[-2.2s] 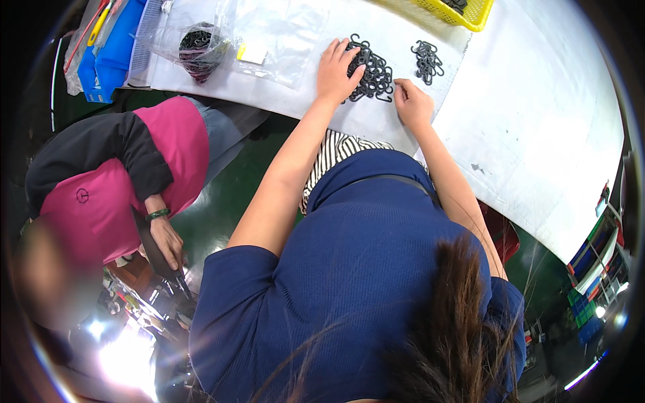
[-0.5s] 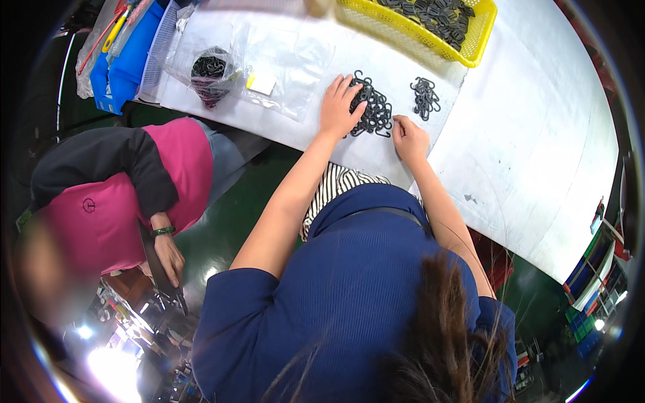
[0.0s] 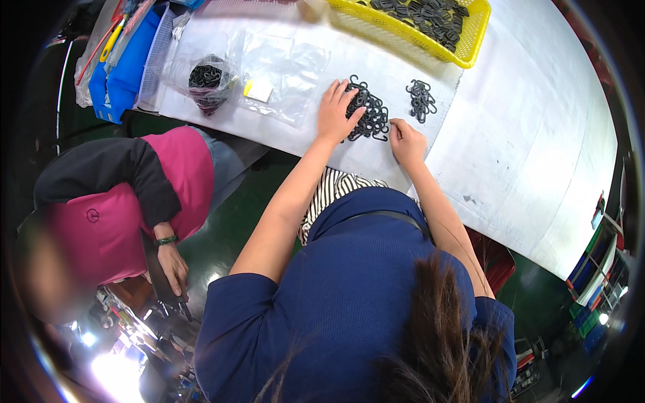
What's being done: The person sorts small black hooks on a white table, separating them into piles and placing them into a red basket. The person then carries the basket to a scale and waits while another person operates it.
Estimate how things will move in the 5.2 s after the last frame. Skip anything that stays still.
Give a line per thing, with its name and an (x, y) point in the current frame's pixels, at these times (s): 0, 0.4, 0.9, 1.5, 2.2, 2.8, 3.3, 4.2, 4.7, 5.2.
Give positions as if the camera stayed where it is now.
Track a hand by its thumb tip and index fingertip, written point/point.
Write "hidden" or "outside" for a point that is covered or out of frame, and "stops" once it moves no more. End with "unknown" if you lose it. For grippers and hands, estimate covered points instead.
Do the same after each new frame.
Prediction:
right hand: (395, 127)/(393, 124) (394, 127)/(393, 124) (394, 126)/(393, 123) (394, 126)/(392, 123) (392, 133)/(389, 126) (398, 143)/(392, 130) (396, 139)/(392, 131) stops

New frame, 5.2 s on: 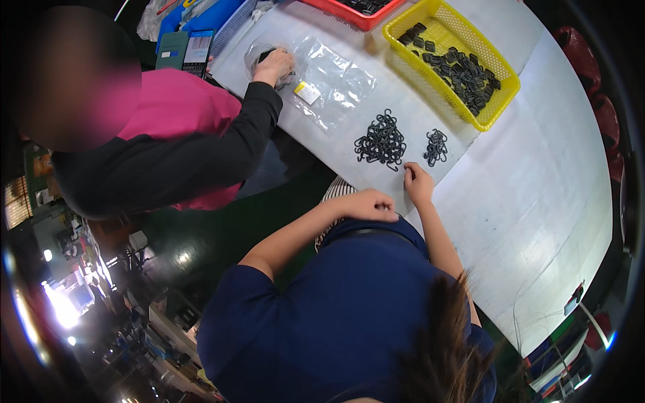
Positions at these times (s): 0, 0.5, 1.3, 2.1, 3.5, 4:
left hand: (390, 218)/(388, 211) (385, 233)/(382, 222) (391, 243)/(392, 240) (369, 162)/(370, 148) (361, 157)/(349, 133) (361, 156)/(349, 132)
right hand: (408, 172)/(407, 167) (409, 169)/(408, 166) (409, 168)/(408, 165) (410, 168)/(408, 165) (409, 167)/(405, 147) (407, 165)/(405, 147)

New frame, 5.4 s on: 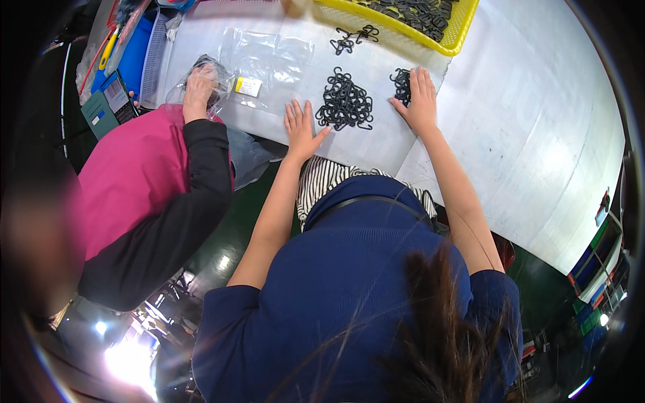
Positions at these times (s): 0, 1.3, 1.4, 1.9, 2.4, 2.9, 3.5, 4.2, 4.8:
small tangle of black hooks: (344, 44) (344, 44) (344, 44) (344, 44) (351, 46) (386, 61) (405, 76) (407, 86) hidden
left hand: (331, 130)/(306, 102) (359, 103)/(353, 81) (359, 104)/(353, 82) (361, 101)/(354, 80) (360, 99)/(348, 72) (342, 82)/(339, 69) (393, 81)/(399, 68) (397, 88)/(397, 82) (345, 113)/(350, 110)
right hand: (394, 98)/(414, 70) (362, 107)/(362, 84) (360, 109)/(360, 85) (352, 55)/(356, 43) (365, 53)/(368, 52) (394, 66)/(394, 72) (414, 90)/(417, 90) (418, 91)/(419, 88) (423, 83)/(420, 82)

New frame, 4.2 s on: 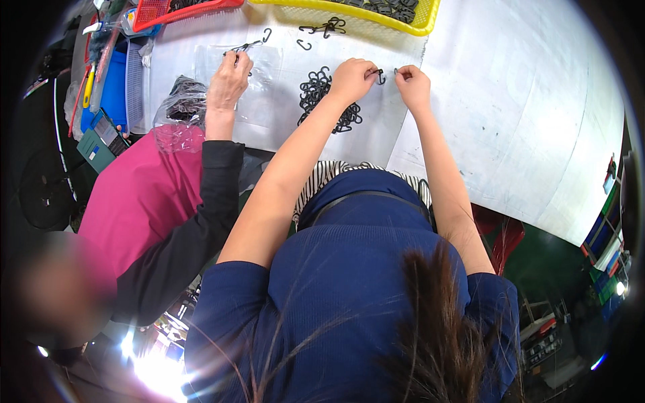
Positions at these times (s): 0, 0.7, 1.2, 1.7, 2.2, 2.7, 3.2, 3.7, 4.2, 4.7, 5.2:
single black hook: (303, 45) (303, 45) (303, 45) (304, 48) (355, 55) (356, 60) (373, 68) (344, 75) stops
tangled bunch of black hooks: (333, 26) (333, 26) (333, 26) (333, 26) (333, 26) (333, 26) (333, 26) (333, 26) (330, 30) (382, 40) (414, 57)
single black hook: (306, 29) (306, 29) (306, 29) (306, 29) (306, 29) (306, 29) (306, 29) (306, 29) (317, 27) (350, 35) (350, 35)
left hand: (375, 77)/(374, 71) (324, 111)/(329, 107) (310, 97)/(297, 83) (322, 102)/(302, 82) (328, 98)/(303, 73) (345, 115)/(341, 90) (326, 90)/(309, 70) stops
right hand: (398, 76)/(399, 72) (400, 68)/(397, 67) (321, 39)/(328, 39) (311, 53)/(318, 49) (357, 57)/(353, 61) (357, 57)/(354, 63) (373, 53)/(368, 66) (350, 69)/(352, 55) (337, 35)/(333, 28) (379, 47)/(384, 46) (412, 63)/(416, 65)

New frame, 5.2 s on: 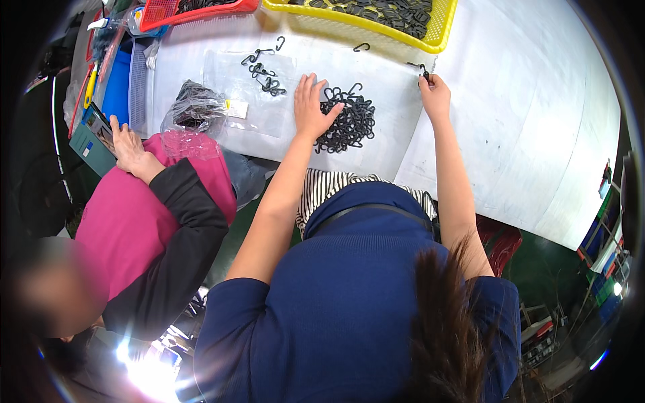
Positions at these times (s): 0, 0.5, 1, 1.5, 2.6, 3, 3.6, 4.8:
tangled bunch of black hooks: (423, 72) (424, 77) (426, 81) (438, 82) (420, 68) (439, 82) stops
single black hook: hidden hidden (413, 67) (412, 68) (397, 79) (391, 84) (380, 112) (380, 112)
single black hook: hidden hidden hidden hidden hidden hidden (435, 84) (387, 97)
left hand: (342, 104)/(324, 82) (344, 94)/(327, 76) (369, 61)/(360, 38) (368, 108)/(363, 83) (401, 93)/(407, 60) (386, 116)/(388, 80) (371, 115)/(362, 82) (365, 127)/(355, 97)
right hand: (421, 78)/(424, 80) (424, 81)/(424, 80) (426, 89)/(427, 89) (436, 87)/(437, 87) (420, 72)/(420, 71) (432, 92)/(430, 92) (394, 108)/(396, 104) (397, 98)/(400, 100)

